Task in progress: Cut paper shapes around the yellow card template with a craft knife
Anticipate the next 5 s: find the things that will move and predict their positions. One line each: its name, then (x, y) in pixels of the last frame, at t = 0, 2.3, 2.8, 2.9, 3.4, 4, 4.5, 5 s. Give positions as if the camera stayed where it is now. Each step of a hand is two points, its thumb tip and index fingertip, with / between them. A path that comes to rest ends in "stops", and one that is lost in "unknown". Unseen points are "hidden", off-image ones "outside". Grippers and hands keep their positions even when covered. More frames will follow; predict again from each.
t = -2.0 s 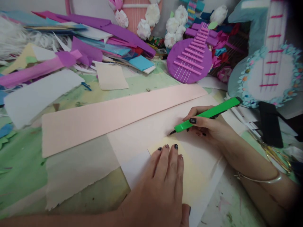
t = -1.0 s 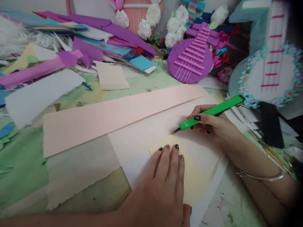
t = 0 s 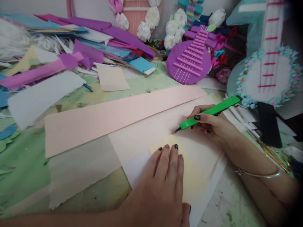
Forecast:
green craft knife: (210, 113) (229, 154) outside outside (244, 178) (251, 197) (276, 209) (285, 216)
yellow card template: (188, 173) hidden (151, 226) outside outside outside stops
large folded pale pink paper sheet: (131, 127) (131, 127) (131, 127) (131, 127) (131, 127) (131, 127) (131, 127) (144, 124)
right hand: (192, 117)/(196, 121) (211, 151)/(186, 136) outside/(150, 222) outside (215, 176)/(217, 170) (218, 184)/(225, 192) (231, 183)/(236, 195) (236, 181)/(245, 198)

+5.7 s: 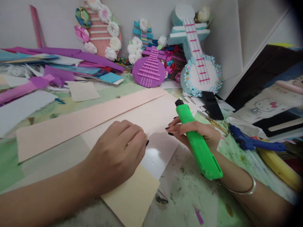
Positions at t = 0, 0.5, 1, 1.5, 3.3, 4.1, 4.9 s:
green craft knife: (197, 141) (201, 142) (153, 177) (137, 171) (141, 182) (139, 182) (206, 165)
yellow card template: (131, 194) (131, 194) (121, 187) (110, 179) (113, 183) (112, 182) (115, 187)
large folded pale pink paper sheet: (114, 119) (118, 114) (120, 121) (114, 119) hidden hidden (110, 119)
left hand: (144, 141)/(145, 146) (135, 129)/(141, 132) (118, 101)/(117, 105) (116, 96)/(113, 102) unknown
right hand: (176, 131)/(178, 138) (178, 133)/(181, 138) (148, 188)/(139, 171) (136, 185)/(125, 163) (141, 186)/(132, 171) (142, 186)/(131, 171) (184, 178)/(183, 175)

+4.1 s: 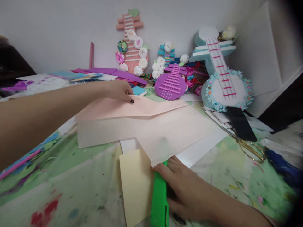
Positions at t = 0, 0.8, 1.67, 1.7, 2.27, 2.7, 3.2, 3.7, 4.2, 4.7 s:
green craft knife: (160, 193) (239, 191) (189, 141) (188, 141) (188, 141) (188, 141) stops
yellow card template: (138, 186) (141, 191) (140, 205) (140, 205) (130, 179) (131, 177) (127, 179) stops
right hand: (162, 197)/(152, 179) (215, 198)/(211, 196) (182, 152)/(179, 138) (181, 152)/(179, 138) (178, 154)/(178, 141) (180, 158)/(179, 141) (178, 154)/(175, 142) stops

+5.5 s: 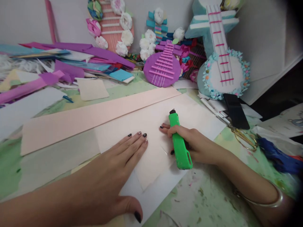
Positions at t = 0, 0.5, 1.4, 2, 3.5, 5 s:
green craft knife: (179, 140) (180, 140) (173, 137) (179, 140) (203, 126) (191, 118)
yellow card template: (98, 199) (97, 204) (93, 207) (95, 203) stops
large folded pale pink paper sheet: (122, 120) (122, 120) (120, 121) (123, 123) (129, 120) (127, 120)
left hand: (140, 207)/(151, 144) (138, 206)/(151, 146) (135, 200)/(147, 140) (148, 189)/(155, 182) (113, 107)/(116, 106) (124, 130)/(137, 126)
right hand: (171, 153)/(165, 138) (172, 153)/(163, 137) (170, 151)/(161, 134) (170, 156)/(165, 135) (203, 123)/(190, 113) (194, 125)/(187, 114)

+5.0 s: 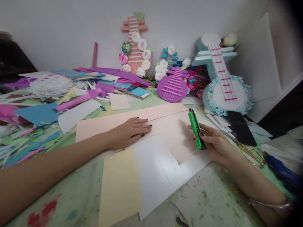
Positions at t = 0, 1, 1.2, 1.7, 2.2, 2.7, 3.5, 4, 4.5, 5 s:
green craft knife: (196, 129) (190, 129) (190, 131) (184, 127) (182, 128) (179, 127) (174, 126) (176, 127) (180, 128) (181, 128)
right hand: (198, 135)/(193, 125) (194, 137)/(192, 128) (194, 140)/(192, 132) (194, 131)/(187, 127) (189, 131)/(182, 127) (188, 127)/(176, 123) (185, 123)/(173, 121) (188, 123)/(177, 122) (188, 126)/(179, 124) (190, 127)/(179, 124)

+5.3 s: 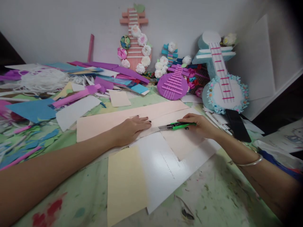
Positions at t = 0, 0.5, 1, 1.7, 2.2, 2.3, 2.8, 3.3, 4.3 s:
green craft knife: (178, 126) (180, 127) (174, 127) (179, 128) (173, 129) (174, 129) (178, 130) (174, 131) (172, 129)
right hand: (188, 126)/(176, 122) (189, 127)/(179, 124) (185, 127)/(173, 122) (188, 128)/(178, 123) (183, 129)/(172, 124) (184, 129)/(173, 124) (186, 130)/(176, 125) (184, 131)/(171, 126) (181, 130)/(169, 125)

